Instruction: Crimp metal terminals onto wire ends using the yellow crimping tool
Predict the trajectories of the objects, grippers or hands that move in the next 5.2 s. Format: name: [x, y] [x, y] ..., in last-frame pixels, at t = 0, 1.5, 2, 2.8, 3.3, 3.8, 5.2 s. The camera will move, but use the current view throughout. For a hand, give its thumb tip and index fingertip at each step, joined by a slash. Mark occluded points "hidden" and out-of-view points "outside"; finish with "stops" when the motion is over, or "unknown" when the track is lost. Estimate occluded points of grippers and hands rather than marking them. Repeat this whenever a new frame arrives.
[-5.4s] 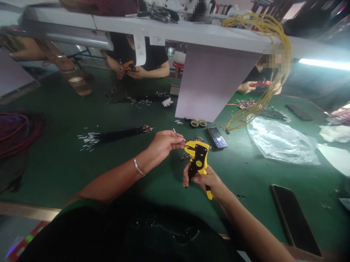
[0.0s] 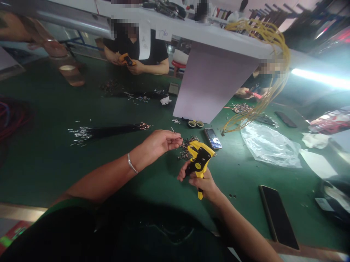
yellow and black crimping tool: [199, 163] [199, 164] [199, 164] [198, 164] [198, 165] [199, 165] [189, 168]
right hand: [189, 183]/[185, 171] [188, 182]/[185, 171] [189, 183]/[186, 172] [188, 182]/[185, 172] [186, 178]/[186, 174] [187, 178]/[186, 173] [180, 181]/[181, 176]

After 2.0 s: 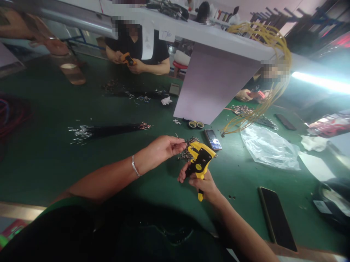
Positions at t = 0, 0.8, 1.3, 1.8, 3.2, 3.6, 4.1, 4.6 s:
yellow and black crimping tool: [199, 164] [198, 165] [198, 165] [199, 166] [189, 168] [187, 167] [187, 164] [186, 163]
short black wire with white tip: [181, 141] [180, 140] [180, 141] [181, 141] [178, 136] [176, 135] stops
left hand: [184, 141]/[182, 139] [185, 141]/[182, 141] [184, 141]/[181, 142] [184, 142]/[181, 143] [180, 136]/[181, 138] [180, 135]/[180, 137] [179, 136]/[178, 138] [176, 137]/[177, 138]
right hand: [189, 183]/[186, 173] [188, 183]/[185, 172] [186, 179]/[186, 174] [187, 179]/[186, 174] [180, 181]/[181, 177] [179, 181]/[181, 176] [180, 179]/[181, 175] [180, 177]/[181, 173]

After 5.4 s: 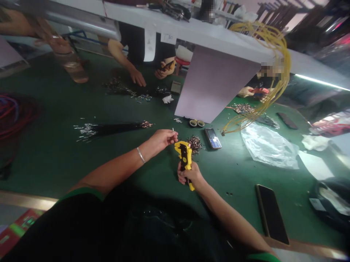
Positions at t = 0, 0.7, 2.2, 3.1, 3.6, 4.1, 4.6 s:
yellow and black crimping tool: [185, 159] [197, 158] [197, 162] [197, 162] [199, 163] [195, 163] [193, 161]
short black wire with white tip: [174, 134] [182, 126] [183, 132] [184, 136] stops
left hand: [178, 134]/[179, 135] [184, 128]/[187, 130] [184, 132]/[187, 132] [186, 136]/[187, 135] stops
right hand: [183, 175]/[183, 170] [191, 175]/[187, 167] [190, 179]/[184, 169] [189, 178]/[185, 169] [188, 174]/[188, 171] stops

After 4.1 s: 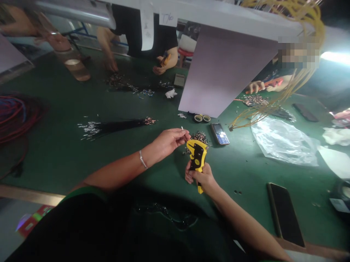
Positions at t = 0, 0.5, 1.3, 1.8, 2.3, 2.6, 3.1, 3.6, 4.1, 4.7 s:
yellow and black crimping tool: [197, 160] [195, 158] [196, 155] [192, 154] [195, 159] [193, 159] [191, 162] [193, 161] [199, 155] [176, 168]
short black wire with white tip: [184, 133] [184, 133] [185, 133] [180, 132] [185, 133] [184, 134] [184, 134] [185, 134] [181, 122] [182, 120]
left hand: [187, 132]/[188, 133] [186, 132]/[187, 133] [187, 132]/[188, 133] [186, 132]/[186, 132] [186, 136]/[186, 135] [185, 137]/[185, 136] [185, 138]/[185, 137] [186, 137]/[186, 138] [183, 124]/[184, 126] [184, 122]/[187, 126]
right hand: [187, 172]/[189, 169] [188, 172]/[189, 168] [189, 171]/[190, 166] [189, 171]/[189, 166] [188, 174]/[188, 168] [187, 177]/[186, 170] [186, 181]/[185, 172] [186, 177]/[185, 172] [191, 170]/[191, 162] [181, 175]/[183, 167]

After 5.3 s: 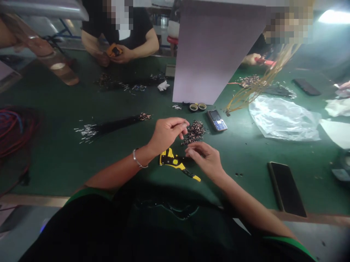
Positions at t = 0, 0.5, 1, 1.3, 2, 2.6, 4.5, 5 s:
short black wire with white tip: [185, 124] [193, 136] [195, 139] [195, 141] [186, 125] [178, 119] [110, 177] [102, 190]
left hand: [187, 124]/[190, 128] [192, 130]/[195, 133] [196, 137]/[196, 142] [196, 137]/[196, 142] [190, 129]/[191, 133] [183, 122]/[184, 126] [118, 182]/[121, 184] [113, 194]/[115, 196]
right hand: [188, 151]/[188, 149] [197, 148]/[196, 147] [199, 148]/[198, 149] [198, 148]/[196, 149] [193, 151]/[191, 152] [194, 152]/[190, 152] unknown

